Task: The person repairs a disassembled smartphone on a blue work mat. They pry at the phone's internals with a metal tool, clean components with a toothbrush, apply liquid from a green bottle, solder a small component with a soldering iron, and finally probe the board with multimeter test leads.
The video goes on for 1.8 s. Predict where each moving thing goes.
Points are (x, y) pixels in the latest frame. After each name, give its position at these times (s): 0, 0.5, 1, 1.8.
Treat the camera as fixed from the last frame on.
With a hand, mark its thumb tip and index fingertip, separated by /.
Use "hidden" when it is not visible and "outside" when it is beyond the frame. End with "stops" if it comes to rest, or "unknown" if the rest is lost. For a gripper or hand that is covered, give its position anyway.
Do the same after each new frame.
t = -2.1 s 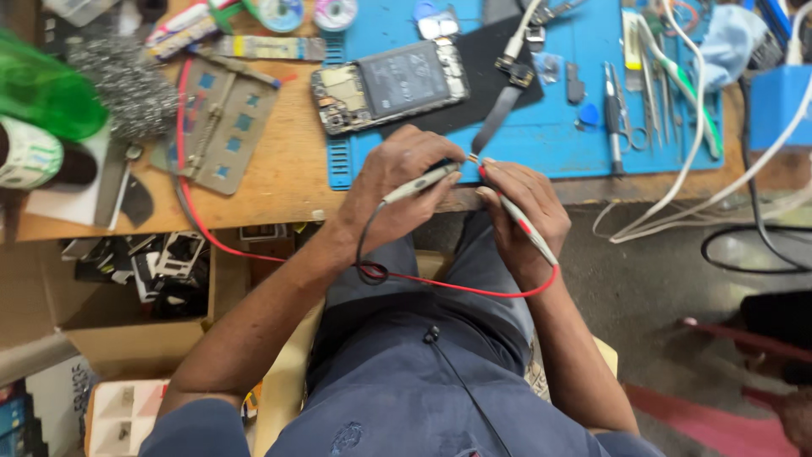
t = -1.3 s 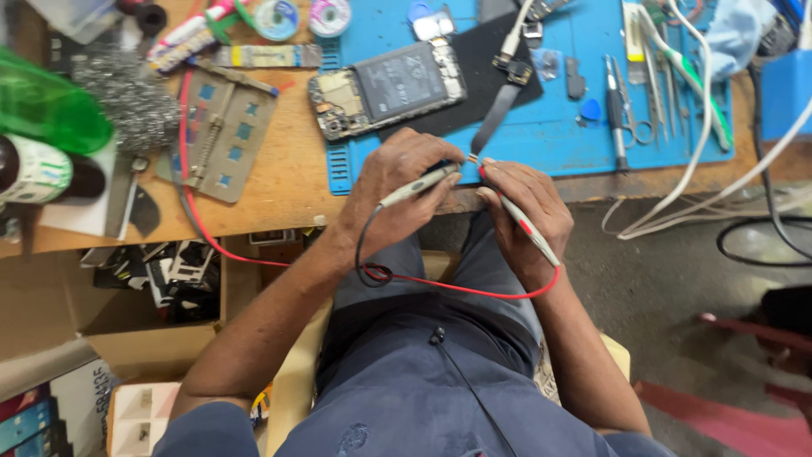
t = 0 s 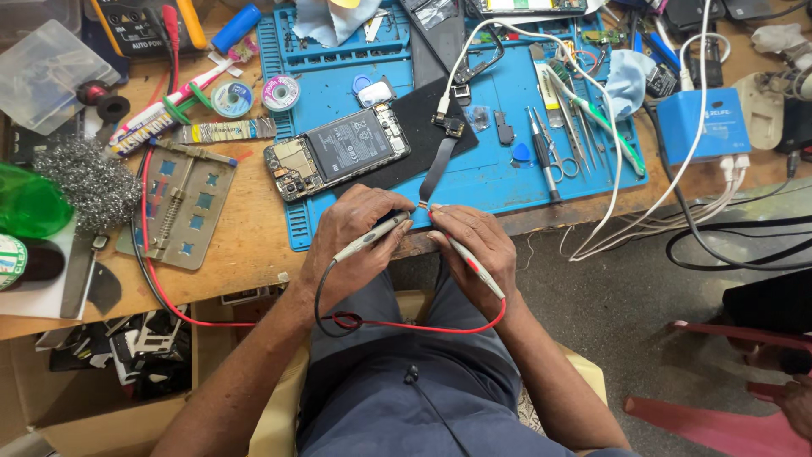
grey multimeter probe with black lead: (370, 236) (352, 235) (359, 220) (425, 187)
grey multimeter probe with red lead: (471, 259) (484, 152) (511, 156) (508, 208)
small circuit board with flex ribbon cable: (444, 152) (444, 152) (459, 182) (432, 159)
white USB charging cable: (601, 91) (601, 91) (611, 118) (609, 148)
left hand: (409, 221)/(409, 207) (399, 213)/(396, 193) (414, 191)/(416, 174) (429, 163)/(431, 143)
right hand: (433, 235)/(437, 215) (469, 144)/(483, 131) (480, 147)/(503, 136) (489, 194)/(504, 186)

